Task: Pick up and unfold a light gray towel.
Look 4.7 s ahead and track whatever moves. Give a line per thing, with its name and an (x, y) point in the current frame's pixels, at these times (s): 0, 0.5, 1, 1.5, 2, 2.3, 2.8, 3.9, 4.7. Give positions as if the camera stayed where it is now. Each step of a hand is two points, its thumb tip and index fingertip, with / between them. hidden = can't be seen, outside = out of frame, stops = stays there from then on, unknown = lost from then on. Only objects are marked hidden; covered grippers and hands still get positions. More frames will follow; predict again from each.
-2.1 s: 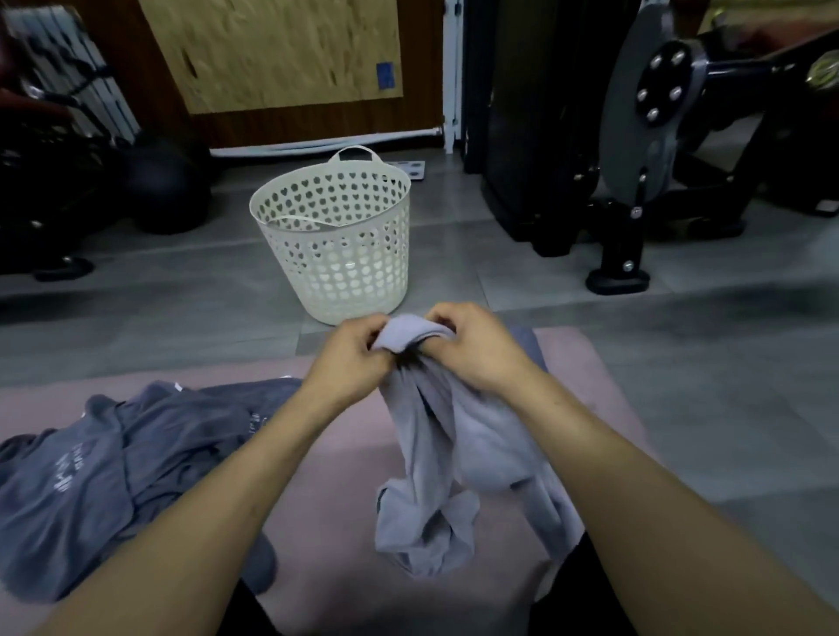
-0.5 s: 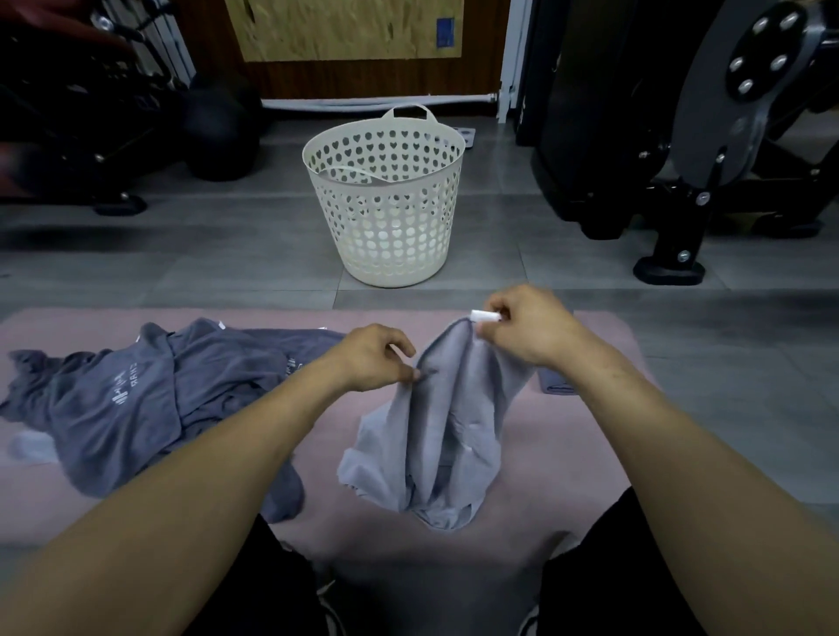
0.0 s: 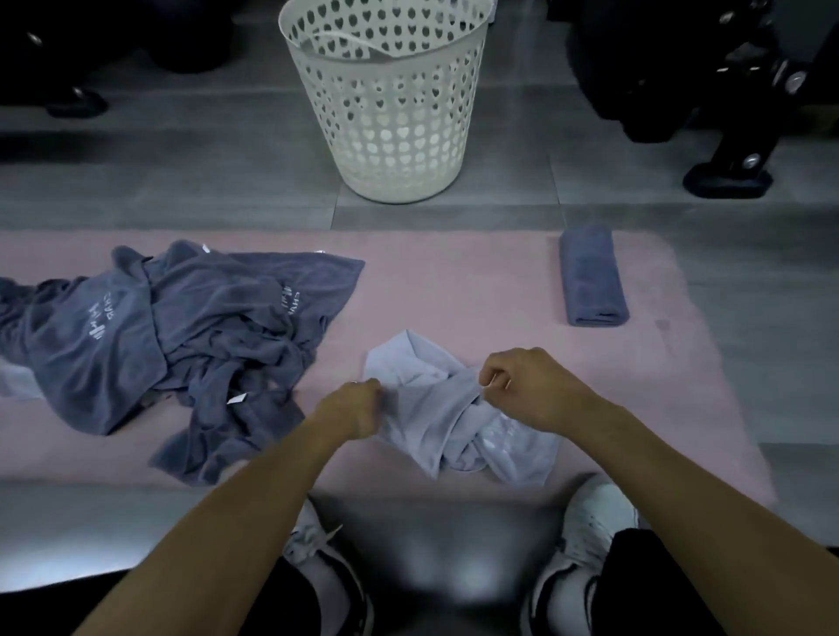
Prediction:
light gray towel: (452, 417) (456, 412) (456, 408) (503, 362) (491, 370) (482, 364) (478, 369) (447, 379) (462, 374)
left hand: (371, 421)/(378, 392) (402, 366)/(395, 369) (416, 230)/(420, 250) (434, 212)/(413, 203) (412, 195)/(414, 197) (393, 204)/(376, 182) (376, 160)/(396, 162) (313, 197)/(326, 193) (357, 216)/(354, 222)
right hand: (485, 390)/(483, 389) (495, 393)/(488, 393) (469, 349)/(491, 359) (507, 187)/(495, 204) (477, 233)/(484, 221) (508, 210)/(494, 225) (474, 285)/(486, 266) (498, 255)/(491, 255) (548, 254)/(535, 244)

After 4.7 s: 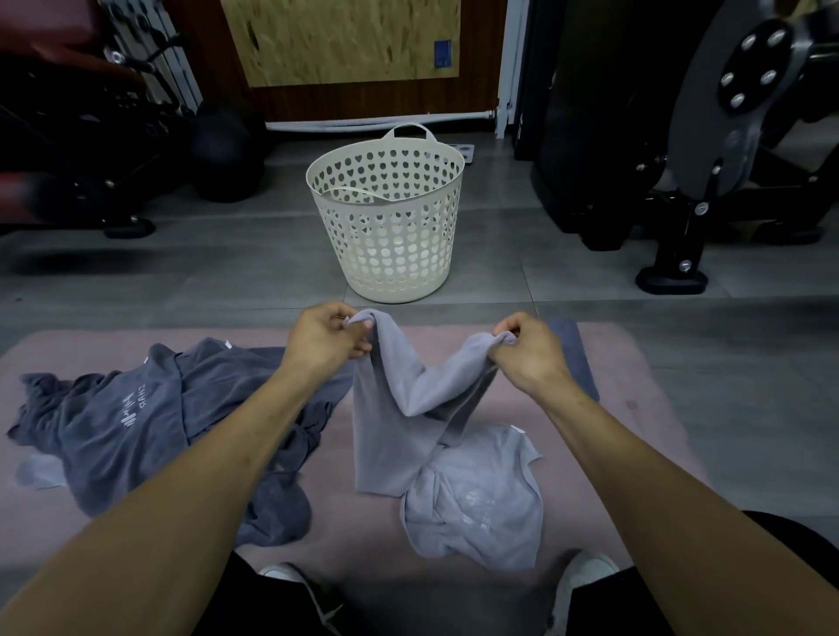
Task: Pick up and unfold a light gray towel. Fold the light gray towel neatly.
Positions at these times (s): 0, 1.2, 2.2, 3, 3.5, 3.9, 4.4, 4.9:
light gray towel: (443, 439) (452, 420) outside outside (460, 114) (489, 427) (452, 474) (442, 444)
left hand: (364, 322)/(362, 327) (322, 203)/(337, 193) unknown
right hand: (503, 346)/(492, 339) (556, 168)/(551, 181) unknown

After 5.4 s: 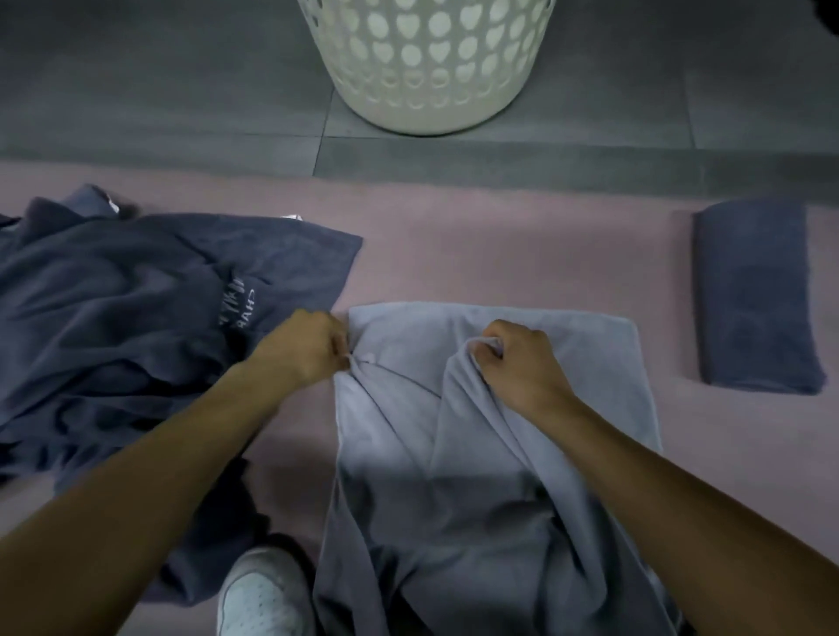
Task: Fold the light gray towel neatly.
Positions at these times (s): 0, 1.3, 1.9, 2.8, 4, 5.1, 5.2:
light gray towel: (478, 466) (488, 467) (488, 470) (492, 468) (528, 479) (515, 486) (518, 488)
left hand: (347, 359)/(344, 358) (365, 316)/(365, 315) (346, 322)/(329, 318) (338, 327)/(342, 329) (501, 320)/(493, 327) (480, 297)/(482, 313) (483, 276)/(481, 294)
right hand: (486, 342)/(494, 358) (502, 337)/(495, 349) (488, 339)/(483, 352) (483, 337)/(476, 348) (597, 329)/(598, 352) (653, 306)/(662, 289) (696, 298)/(695, 285)

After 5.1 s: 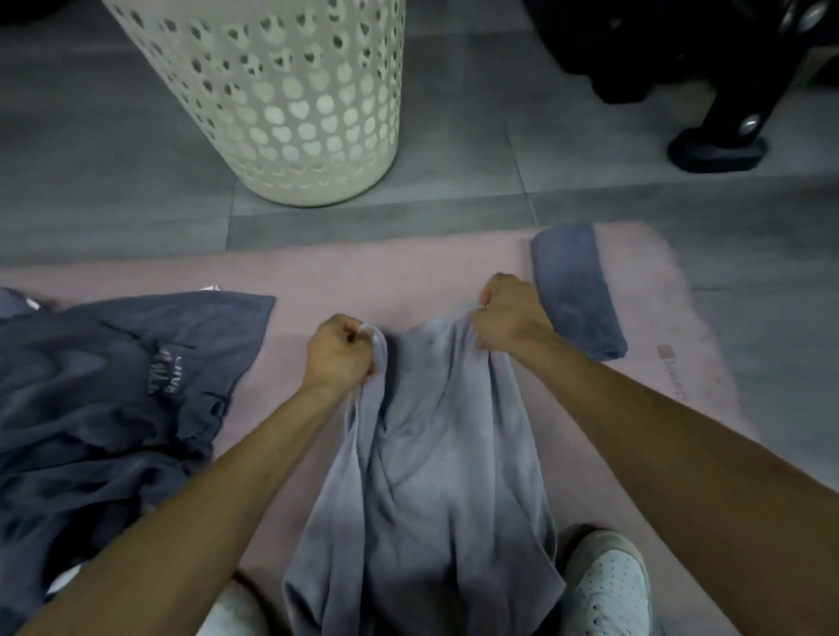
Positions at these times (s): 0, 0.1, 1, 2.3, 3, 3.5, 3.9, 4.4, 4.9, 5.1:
light gray towel: (433, 479) (429, 475) (473, 519) (379, 455) (380, 522) (380, 522) (382, 480) (377, 466) (381, 469) (387, 466)
left hand: (365, 329)/(366, 340) (352, 312)/(348, 325) unknown

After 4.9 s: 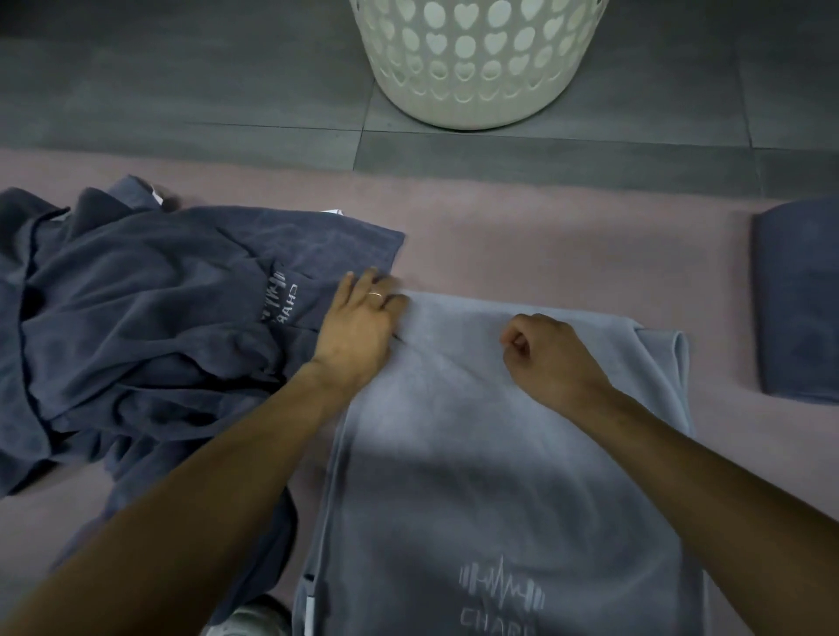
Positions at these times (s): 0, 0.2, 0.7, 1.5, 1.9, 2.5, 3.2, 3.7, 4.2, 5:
light gray towel: (505, 472) (514, 471) (508, 468) (521, 545) (527, 570) (531, 576) (486, 511) (521, 624) hidden hidden
left hand: (371, 328)/(400, 291) (527, 365)/(530, 337) (582, 390)/(571, 334) (619, 507)/(614, 466) outside outside outside outside unknown
right hand: (511, 344)/(505, 345) (606, 350)/(596, 348) (701, 322)/(690, 334) (696, 594)/(690, 589) outside outside outside outside unknown

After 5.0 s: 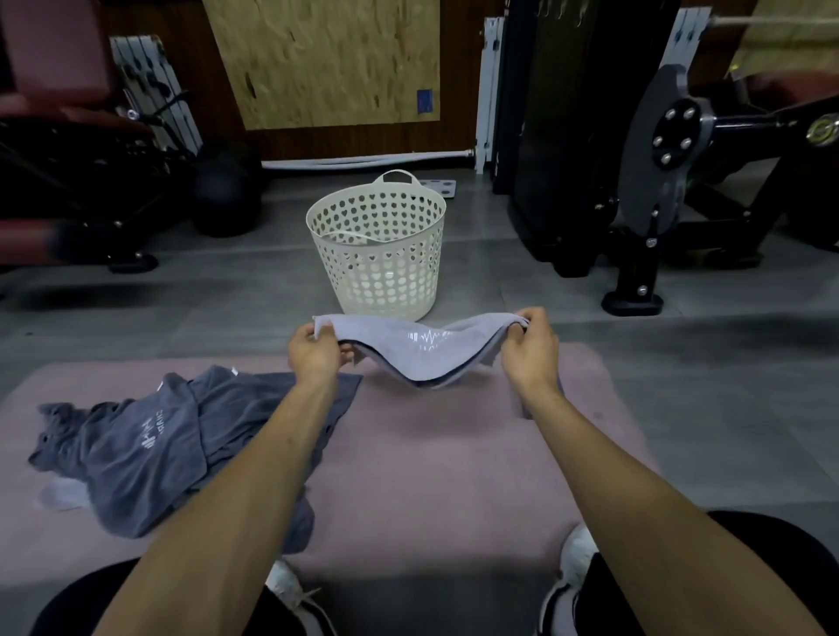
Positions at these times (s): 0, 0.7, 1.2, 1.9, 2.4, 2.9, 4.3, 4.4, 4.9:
light gray towel: (422, 349) (426, 507) (430, 493) (427, 492) (434, 482) (431, 484) (419, 495) (417, 495) (422, 477)
left hand: (324, 328)/(332, 328) (334, 506)/(337, 508) (403, 475)/(406, 467) (489, 463)/(490, 462) (495, 453)/(495, 452) (492, 449)/(493, 449) (427, 457)/(425, 457) (423, 458)/(420, 457) (405, 418)/(407, 416)
right hand: (521, 329)/(515, 324) (517, 500)/(520, 499) (484, 465)/(488, 472) (504, 465)/(500, 461) (506, 456)/(502, 451) (520, 462)/(512, 455) (499, 511)/(499, 511) (505, 523)/(502, 522) (507, 464)/(505, 467)

